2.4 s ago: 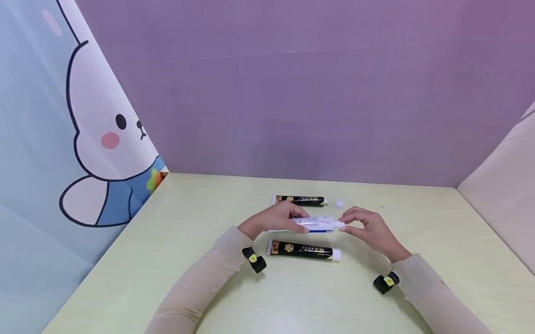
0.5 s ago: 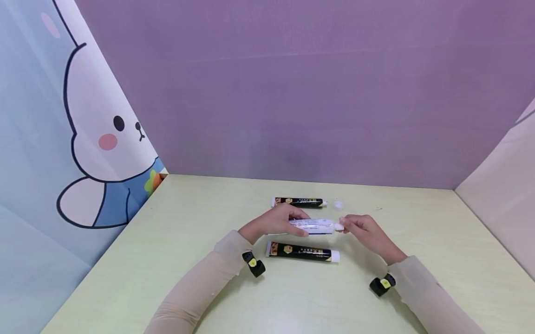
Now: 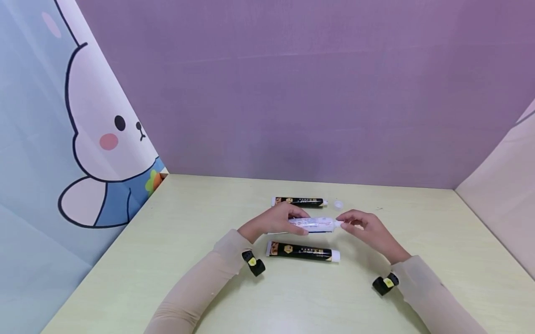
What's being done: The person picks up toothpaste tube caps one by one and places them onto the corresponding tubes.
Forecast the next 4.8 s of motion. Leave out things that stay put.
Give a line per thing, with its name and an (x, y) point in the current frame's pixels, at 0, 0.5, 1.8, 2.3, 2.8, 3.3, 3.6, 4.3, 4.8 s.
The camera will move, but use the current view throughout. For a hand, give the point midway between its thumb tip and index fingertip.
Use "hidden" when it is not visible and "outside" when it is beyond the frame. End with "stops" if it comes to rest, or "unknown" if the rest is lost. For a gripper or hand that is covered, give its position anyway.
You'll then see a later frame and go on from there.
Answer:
right hand: (338, 223) (338, 226) (338, 226) (337, 229) (335, 231) (333, 235) (334, 233) (334, 232) (331, 229)

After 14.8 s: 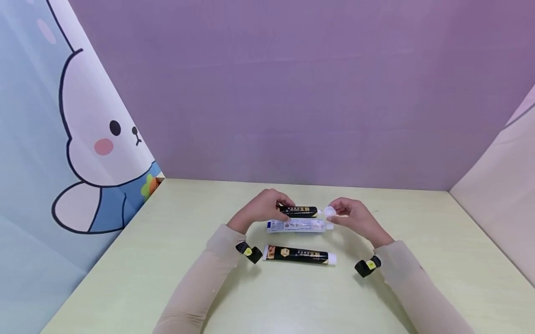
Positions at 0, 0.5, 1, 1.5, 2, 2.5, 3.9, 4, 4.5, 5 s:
wide translucent white cap: (330, 212) (328, 212) (329, 215) (328, 215) (327, 216) (326, 219) stops

